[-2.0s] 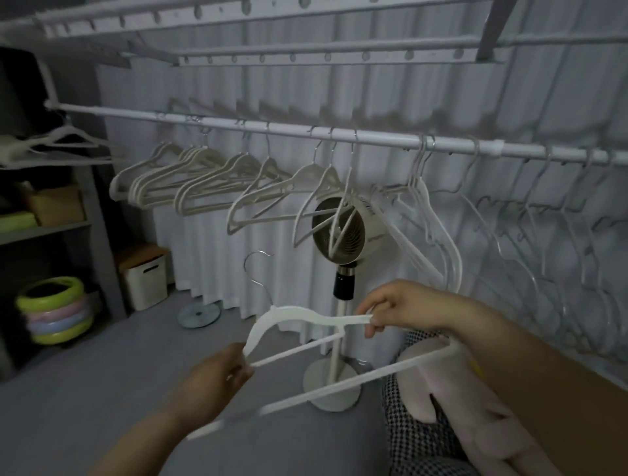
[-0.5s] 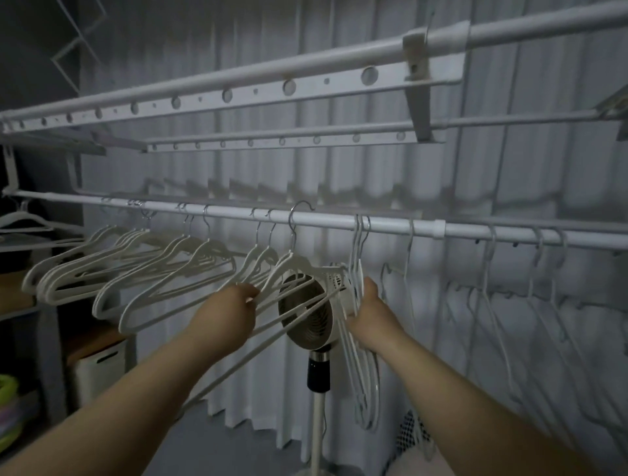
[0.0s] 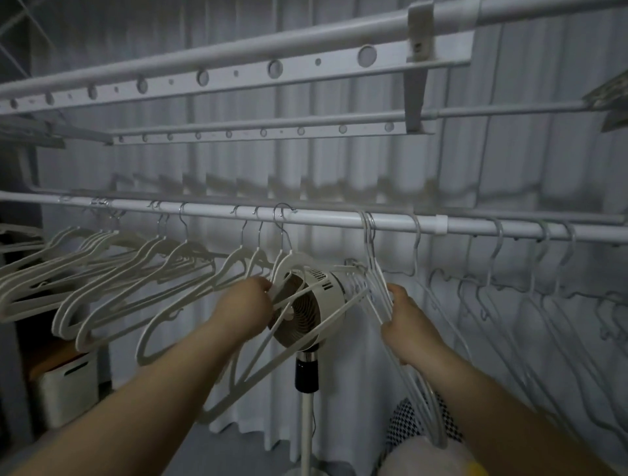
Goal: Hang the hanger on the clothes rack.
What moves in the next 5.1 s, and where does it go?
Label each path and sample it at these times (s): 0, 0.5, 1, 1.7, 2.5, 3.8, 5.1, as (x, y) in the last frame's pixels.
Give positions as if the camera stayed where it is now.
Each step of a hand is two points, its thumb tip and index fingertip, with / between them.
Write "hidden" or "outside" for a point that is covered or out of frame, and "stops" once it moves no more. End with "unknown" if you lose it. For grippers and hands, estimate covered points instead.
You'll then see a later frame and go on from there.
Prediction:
white hanger with metal hook: (285, 304) (263, 296) (283, 291) (336, 320) (337, 312) (355, 317) (355, 317)
white hanger with metal hook: (275, 290) (275, 290) (275, 290) (263, 295) (251, 289) (154, 455) outside
bunch of pale gray hangers: (392, 329) (393, 330) (392, 335) (388, 341) (403, 322) stops
left hand: (263, 294)/(271, 285) (227, 282)/(242, 268) (254, 282)/(263, 267) (278, 269)/(282, 261) (219, 289)/(215, 306) outside outside
right hand: (380, 317)/(379, 283) (388, 322)/(384, 280) (391, 326)/(384, 281) (360, 299)/(362, 252) (337, 314)/(336, 270) (193, 346)/(198, 326) outside

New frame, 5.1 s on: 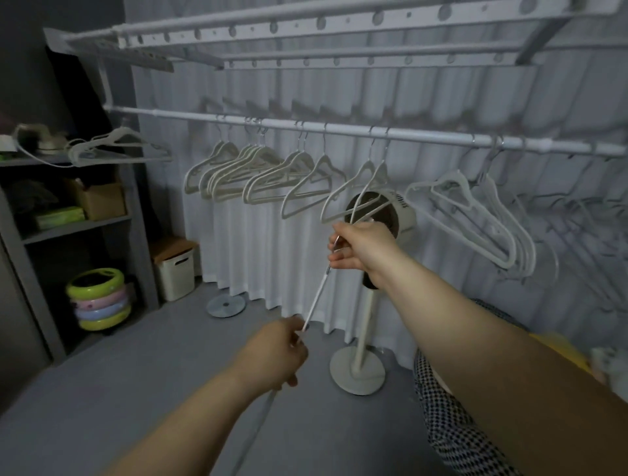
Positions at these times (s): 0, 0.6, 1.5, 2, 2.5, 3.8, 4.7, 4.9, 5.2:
white hanger with metal hook: (309, 319) (402, 239) (424, 197) (422, 208) (419, 201) (436, 198) (411, 200) stops
white hanger with metal hook: (373, 196) (373, 196) (373, 196) (377, 198) (360, 194) (363, 225) (277, 316) (256, 330) (255, 338)
bunch of pale gray hangers: (500, 221) (489, 224) (488, 230) (492, 224) (490, 211) stops
left hand: (303, 339)/(312, 326) (389, 242)/(399, 239) (420, 193)/(420, 195) (413, 173)/(402, 165) (363, 194)/(364, 186) (348, 211)/(354, 208) (165, 291)/(162, 276) (185, 299)/(188, 288) (263, 338)/(263, 324)
right hand: (329, 222)/(329, 240) (481, 195)/(480, 178) (495, 213)/(485, 187) (491, 181)/(485, 162) (414, 190)/(421, 167) (424, 200)/(424, 178) (274, 217)/(290, 226) (254, 217)/(263, 228) (271, 214)/(272, 228)

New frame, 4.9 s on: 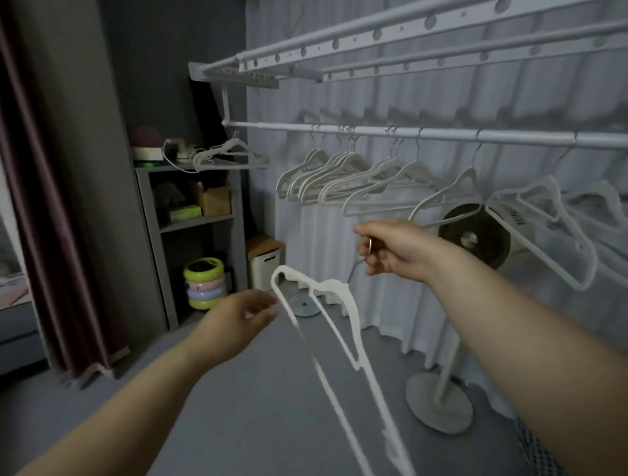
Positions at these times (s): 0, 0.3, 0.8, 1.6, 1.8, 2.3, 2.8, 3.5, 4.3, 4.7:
white hanger with metal hook: (545, 221) (545, 221) (551, 214) (564, 218) (567, 216) (570, 215) (568, 215) (546, 214) (565, 220) (543, 223)
white hanger with metal hook: (339, 343) (335, 352) (399, 327) (487, 217) (492, 209) (498, 202) (499, 217) (482, 222) (525, 216) (499, 213)
white hanger with metal hook: (451, 201) (451, 201) (451, 201) (451, 201) (451, 201) (451, 201) (451, 201) (451, 200) (453, 220) (416, 249)
left hand: (278, 303)/(281, 292) (350, 357)/(350, 341) (390, 313)/(405, 315) (491, 204)/(498, 199) (496, 195)/(500, 188) (501, 192)/(510, 195) (511, 181)/(507, 180) (429, 201)/(427, 210) (431, 203)/(430, 211) (384, 234)/(385, 243)
right hand: (349, 228)/(359, 240) (368, 227)/(369, 242) (504, 200)/(493, 201) (550, 218)/(557, 193) (568, 213)/(567, 193) (581, 208)/(575, 188) (571, 192)/(574, 171) (481, 189)/(481, 193) (521, 203)/(520, 182) (460, 201)/(458, 179)

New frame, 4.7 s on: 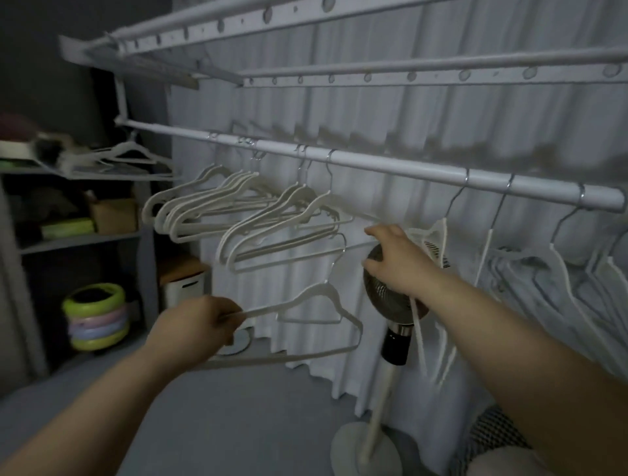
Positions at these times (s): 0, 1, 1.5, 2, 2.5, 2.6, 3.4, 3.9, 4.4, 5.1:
white hanger with metal hook: (476, 290) (476, 290) (476, 290) (448, 282) (453, 283) (471, 278) (489, 274) (465, 269) stops
white hanger with metal hook: (432, 280) (432, 280) (432, 280) (409, 275) (428, 277) (435, 275) (455, 274) (442, 269) stops
white hanger with metal hook: (294, 324) outside (163, 427) (277, 299) (345, 242) (355, 242) (382, 260) stops
white hanger with metal hook: (299, 234) (299, 234) (299, 234) (299, 234) (299, 234) (299, 234) (299, 234) (299, 234) (301, 234) (317, 236)
left hand: (245, 303)/(246, 316) (55, 405)/(79, 392) (150, 422)/(169, 420) (276, 285)/(285, 287) (350, 221)/(352, 224) (362, 219)/(362, 223) (394, 238)/(390, 242) (292, 206)/(290, 201) (242, 221)/(250, 204) (226, 220)/(213, 227)
right hand: (358, 255)/(360, 221) (107, 303)/(75, 293) (198, 286)/(194, 275) (348, 239)/(359, 245) (412, 253)/(428, 217) (418, 254)/(433, 218) (450, 257)/(455, 210) (409, 212)/(409, 185) (285, 217)/(310, 203) (302, 227)/(322, 214)

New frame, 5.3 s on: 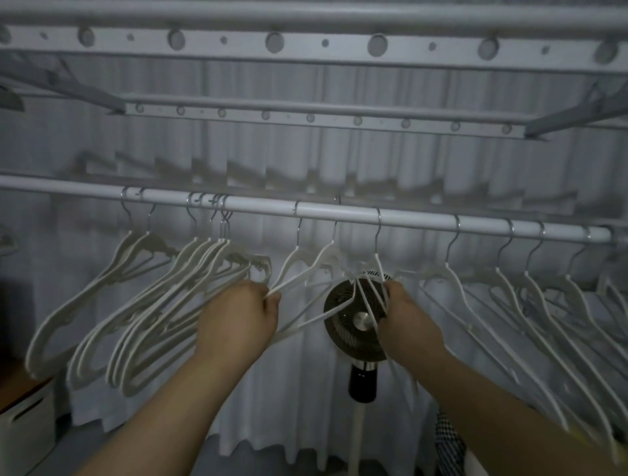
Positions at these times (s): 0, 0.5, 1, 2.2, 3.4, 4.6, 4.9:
white hanger with metal hook: (383, 309) (400, 308) (390, 323) (390, 323) (364, 318) (387, 316) (369, 314)
white hanger with metal hook: (304, 290) (326, 321) (295, 393) outside (290, 327) (358, 320) (361, 326)
white hanger with metal hook: (280, 285) (280, 285) (280, 285) (280, 285) (280, 285) (284, 293) (266, 292)
left hand: (274, 277)/(262, 309) (306, 304)/(300, 333) (234, 412)/(229, 454) unknown
right hand: (372, 309)/(377, 289) (395, 307)/(392, 277) (332, 307)/(328, 259) unknown

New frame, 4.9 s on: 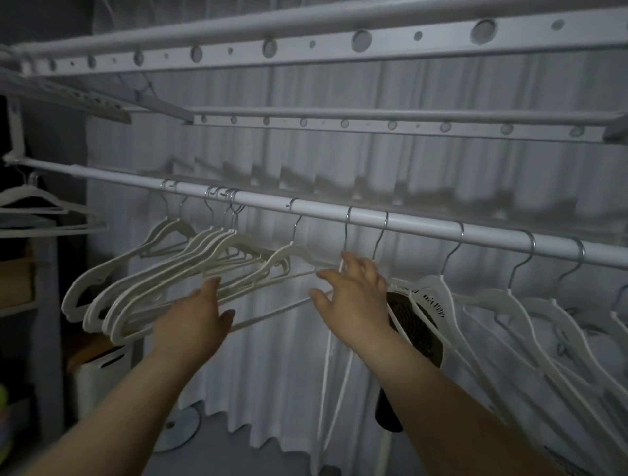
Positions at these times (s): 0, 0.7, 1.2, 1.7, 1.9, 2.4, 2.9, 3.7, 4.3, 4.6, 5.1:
white hanger with metal hook: (363, 324) (405, 318) stops
white hanger with metal hook: (334, 329) (345, 312) (354, 316) (317, 333) (317, 333) (317, 333) (317, 333) (347, 301) (351, 303) (344, 304) (326, 300)
white hanger with metal hook: (270, 287) (278, 287) (244, 371) outside outside outside outside (269, 281) (282, 298) (276, 288) (276, 288)
left hand: (231, 304)/(216, 275) (236, 271)/(235, 290) (193, 354)/(188, 377) outside outside outside outside (255, 282)/(270, 260) (289, 281)/(290, 275) (237, 256)/(244, 262) (155, 271)/(163, 256)
right hand: (310, 282)/(313, 263) (348, 303)/(342, 259) (332, 342)/(319, 313) (171, 350)/(179, 369) (39, 427)/(33, 468) outside (145, 324)/(122, 341) (352, 312)/(350, 274) (350, 303)/(355, 264) (308, 291)/(306, 276) (204, 260)/(214, 251)

